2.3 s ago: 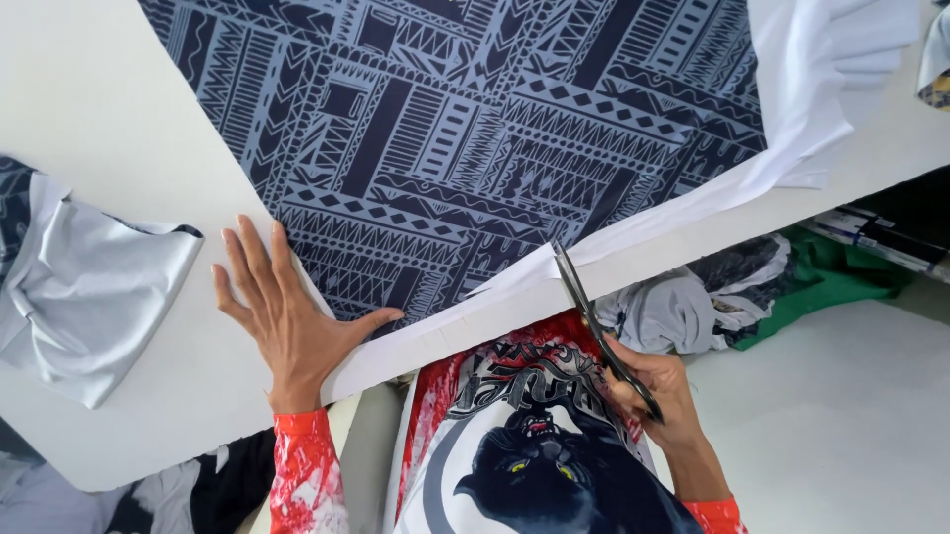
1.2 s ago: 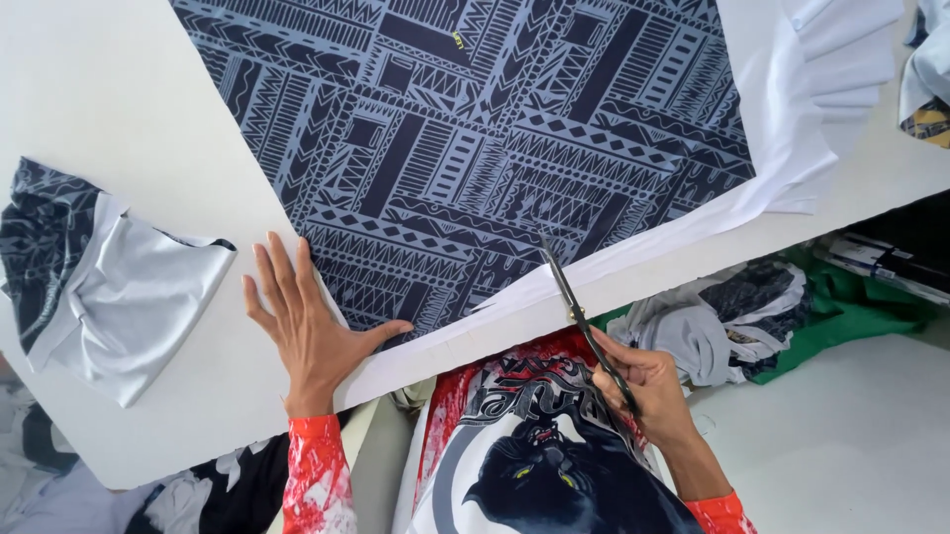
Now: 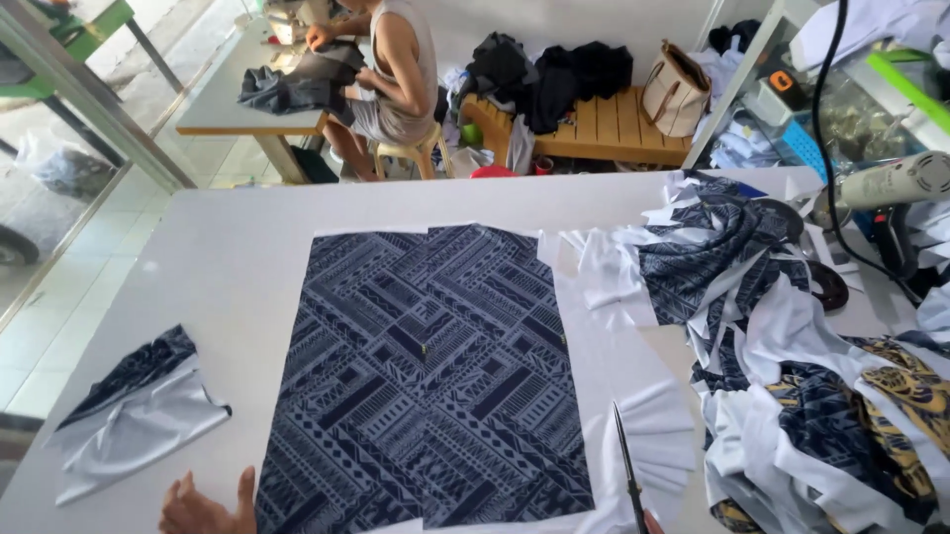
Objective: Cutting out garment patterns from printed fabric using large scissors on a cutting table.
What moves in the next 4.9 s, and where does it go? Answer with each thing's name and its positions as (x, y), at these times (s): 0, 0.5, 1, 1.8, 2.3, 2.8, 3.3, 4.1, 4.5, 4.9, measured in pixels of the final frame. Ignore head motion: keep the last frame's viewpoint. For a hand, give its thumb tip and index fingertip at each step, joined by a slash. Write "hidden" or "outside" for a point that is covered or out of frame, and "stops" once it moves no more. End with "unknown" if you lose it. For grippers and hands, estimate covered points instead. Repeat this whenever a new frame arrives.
large black-handled scissors: (609, 491) (643, 478) (570, 486) outside outside outside (420, 525) (417, 470) (421, 447) (422, 432)
left hand: (251, 470)/(189, 476) (261, 479)/(203, 482) (252, 472)/(210, 468) (385, 516)/(376, 514) (379, 521)/(379, 517) (378, 523)/(381, 519) (374, 522)/(379, 514) (374, 513)/(378, 506) stops

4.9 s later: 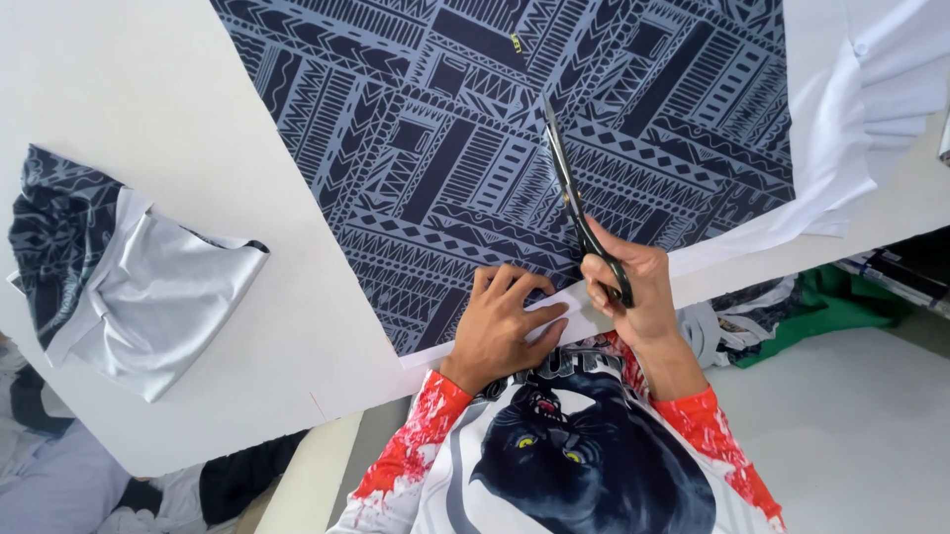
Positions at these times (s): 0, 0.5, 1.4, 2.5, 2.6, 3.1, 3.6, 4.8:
large black-handled scissors: (573, 203) (566, 175) (551, 136) (534, 70) (531, 63) (520, 24) outside outside
right hand: (585, 264)/(586, 225) (579, 234)/(579, 197) (565, 196)/(564, 164) (546, 125)/(545, 98) (542, 113)/(542, 84) (532, 73)/(530, 55) (523, 28)/(523, 18) outside

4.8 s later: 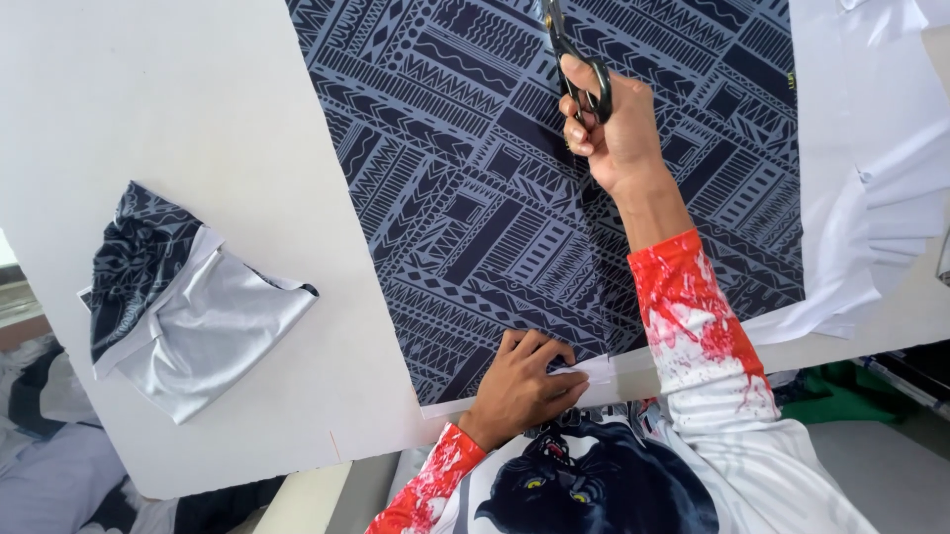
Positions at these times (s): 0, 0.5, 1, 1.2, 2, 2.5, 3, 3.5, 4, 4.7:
large black-handled scissors: (560, 37) (554, 26) (553, 8) (547, 7) outside (548, 177) (740, 327) (651, 319) (628, 338) (758, 472)
navy patterned fabric panel: (453, 175) (453, 175) (453, 175) (453, 175) (453, 175) (165, 246) (174, 250) stops
navy patterned fabric panel with wide white border: (698, 122) (698, 122) (698, 122) (698, 122) (698, 122) (698, 122) (698, 122) (579, 148) (527, 159) (570, 214)
left hand: (587, 382)/(581, 378) (585, 382)/(578, 381) (577, 386)/(570, 387) (575, 387)/(568, 388) (525, 319)/(488, 276) (22, 434)/(44, 488) (378, 107)/(344, 79) (446, 69)/(403, 14) (385, 74)/(325, 23) (435, 242)/(370, 206)
right hand: (562, 64)/(595, 100) (548, 35)/(578, 76) outside/(560, 20) (531, 3)/(552, 22) (538, 5)/(560, 30) (548, 254)/(560, 183) (681, 376)/(731, 340) (621, 371)/(660, 333) (614, 392)/(643, 351) outside/(765, 484)

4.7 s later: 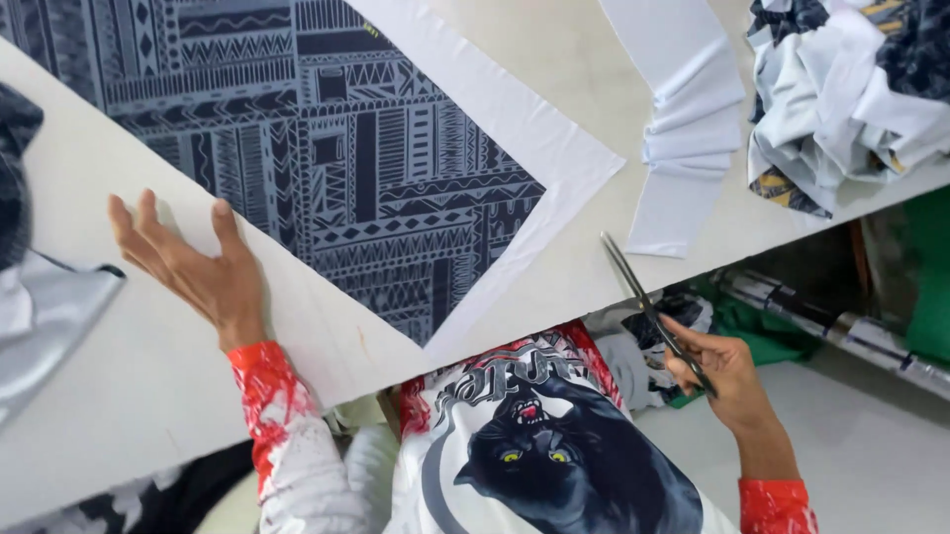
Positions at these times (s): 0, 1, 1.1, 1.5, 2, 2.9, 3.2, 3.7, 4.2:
large black-handled scissors: (650, 309) (590, 322) (603, 317) (589, 308) (588, 297) (573, 281) (562, 271) (549, 257) (539, 246)
left hand: (217, 199)/(147, 192) (534, 294)/(529, 266) stops
right hand: (667, 365)/(662, 318) (614, 376)/(607, 332) (625, 372)/(618, 328) (610, 362)/(602, 317) (603, 349)/(601, 302) (585, 332)/(582, 291) (571, 323)/(573, 281) (557, 310)/(559, 268) (546, 301)/(552, 254)

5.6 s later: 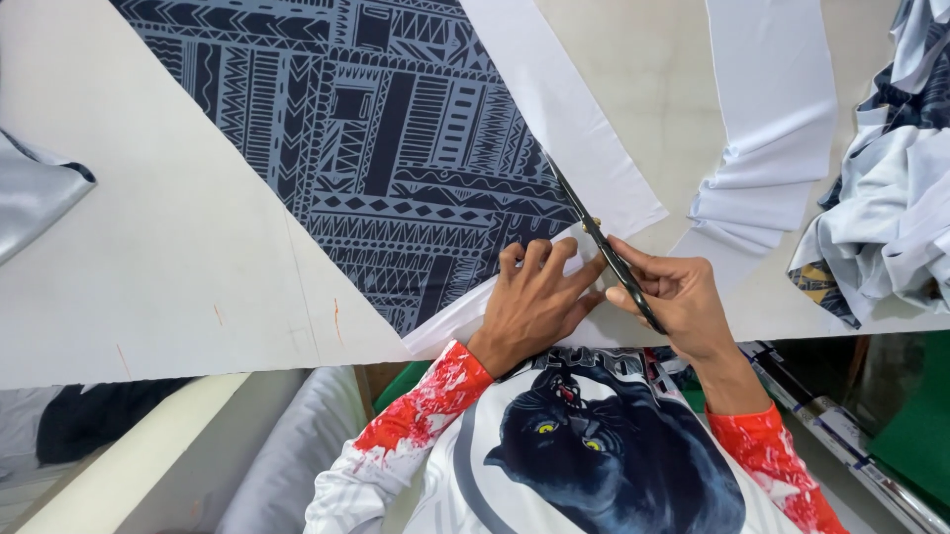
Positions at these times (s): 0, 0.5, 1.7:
large black-handled scissors: (594, 231) (583, 209) (551, 161)
right hand: (608, 296)/(614, 244) (600, 276)/(604, 226) (574, 226)/(566, 173)

